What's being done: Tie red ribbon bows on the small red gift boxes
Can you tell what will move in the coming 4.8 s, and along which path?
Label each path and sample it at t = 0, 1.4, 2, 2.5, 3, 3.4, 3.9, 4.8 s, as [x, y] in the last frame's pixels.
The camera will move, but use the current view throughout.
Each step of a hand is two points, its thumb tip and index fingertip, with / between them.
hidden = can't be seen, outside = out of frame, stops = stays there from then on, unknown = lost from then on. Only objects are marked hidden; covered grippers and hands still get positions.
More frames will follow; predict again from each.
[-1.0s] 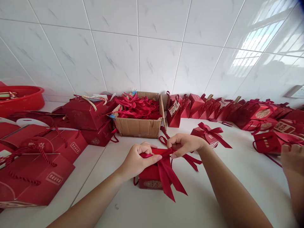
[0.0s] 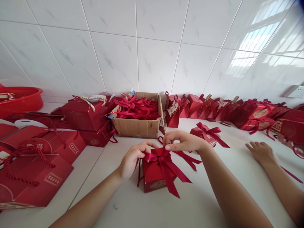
red gift box with bow and round gold emblem: [157, 171] [156, 168] [154, 169] [156, 174] [152, 185] [169, 162] [226, 117] [247, 126]
red gift box with bow and square label: [204, 136] [204, 136] [204, 136] [204, 136] [204, 136] [204, 136] [204, 136] [209, 131]
left hand: [145, 155]/[147, 162] [138, 141]/[147, 146] [141, 141]/[148, 147] [140, 140]/[146, 145] [138, 139]/[145, 143] [135, 135]/[141, 139] [139, 136]/[143, 140] [142, 136]/[144, 140]
right hand: [166, 149]/[169, 151] [182, 157]/[187, 161] [176, 181]/[154, 155] [177, 190]/[146, 150] [245, 159]/[246, 149] [215, 152]/[208, 142] [223, 114]/[243, 112] [204, 126]/[211, 117]

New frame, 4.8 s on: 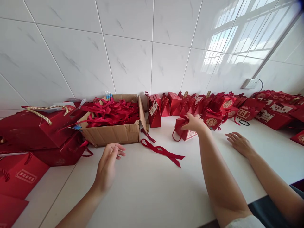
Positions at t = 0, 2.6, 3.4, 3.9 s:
red gift box with bow and square label: [186, 129] [185, 120] stops
red gift box with gold rope handles: [40, 129] [139, 161] [136, 162] [136, 162]
loose red satin ribbon: [162, 151] hidden [167, 142] [156, 153]
left hand: [117, 146]/[122, 149] [133, 175]/[128, 147] [118, 157]/[122, 136] [150, 137]/[149, 133]

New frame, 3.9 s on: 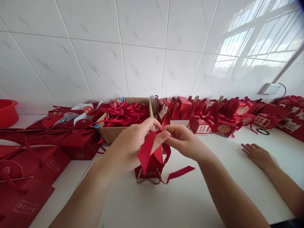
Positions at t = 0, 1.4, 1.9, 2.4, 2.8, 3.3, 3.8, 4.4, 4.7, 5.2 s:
loose red satin ribbon: [166, 155] [191, 114] [189, 109] [247, 134] [193, 148] [194, 151] [192, 153] [188, 155] [174, 158] [166, 145]
left hand: [164, 139]/[163, 135] [116, 103]/[107, 115] [127, 109]/[123, 124] [145, 136]/[143, 137] [154, 158]/[152, 148] [154, 160]/[153, 149] [155, 155]/[153, 151] [157, 142]/[152, 150] [157, 134]/[154, 142] [151, 150]/[138, 151]
right hand: [158, 136]/[164, 146] [287, 115]/[240, 131] unknown

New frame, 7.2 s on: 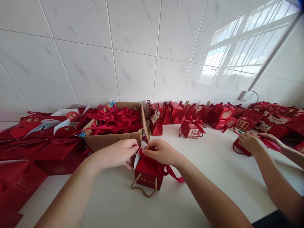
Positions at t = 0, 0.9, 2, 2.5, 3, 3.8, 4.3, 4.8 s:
red gift box with gold rope handles: [149, 171] [149, 169] [132, 184] stops
loose red satin ribbon: [168, 168] [136, 148] [151, 155] [145, 160] [130, 168] [128, 168] [128, 168] [131, 166]
left hand: [144, 148]/[138, 155] [81, 114]/[95, 114] [103, 114]/[98, 105] [101, 117]/[97, 105] [87, 120]/[84, 105] [90, 121]/[94, 115] [90, 122]/[90, 119] [95, 122]/[97, 117]
right hand: [144, 152]/[149, 160] [170, 178]/[175, 170] [192, 152]/[208, 156] [202, 124]/[206, 134] [186, 130]/[182, 122] [200, 108]/[181, 115] [184, 119]/[181, 114] [180, 120]/[185, 117]

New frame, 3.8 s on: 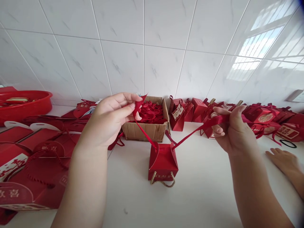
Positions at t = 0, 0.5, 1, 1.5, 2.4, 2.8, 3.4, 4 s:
loose red satin ribbon: [164, 149] [165, 148] [167, 148] [168, 147] [170, 146] stops
left hand: [137, 106]/[141, 102] [138, 107]/[140, 104] [141, 107]/[145, 103] [139, 105]/[142, 101] [151, 101]/[154, 95] [155, 99]/[158, 94] [155, 98]/[157, 90] [165, 104]/[167, 97]
right hand: [240, 103]/[215, 109] [221, 113]/[217, 108] [214, 114]/[221, 111] [226, 109]/[224, 114] [216, 103]/[214, 109] [210, 106]/[208, 109] [210, 105]/[207, 109] [204, 105]/[206, 106]

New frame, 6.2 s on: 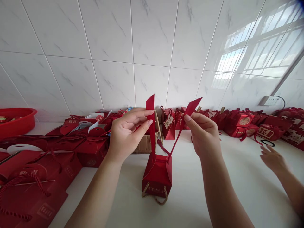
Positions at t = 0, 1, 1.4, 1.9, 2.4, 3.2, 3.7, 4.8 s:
left hand: [152, 122]/[153, 112] [152, 122]/[153, 111] [152, 123]/[154, 111] [153, 122]/[153, 110] [153, 122]/[153, 109] [150, 120]/[148, 106] [154, 122]/[153, 110] [166, 129]/[162, 125]
right hand: [186, 117]/[186, 120] [185, 117]/[186, 118] [187, 117]/[185, 118] [185, 118]/[183, 118] [180, 119]/[178, 121] [180, 119]/[179, 122] [184, 117]/[181, 119] [167, 126]/[167, 137]

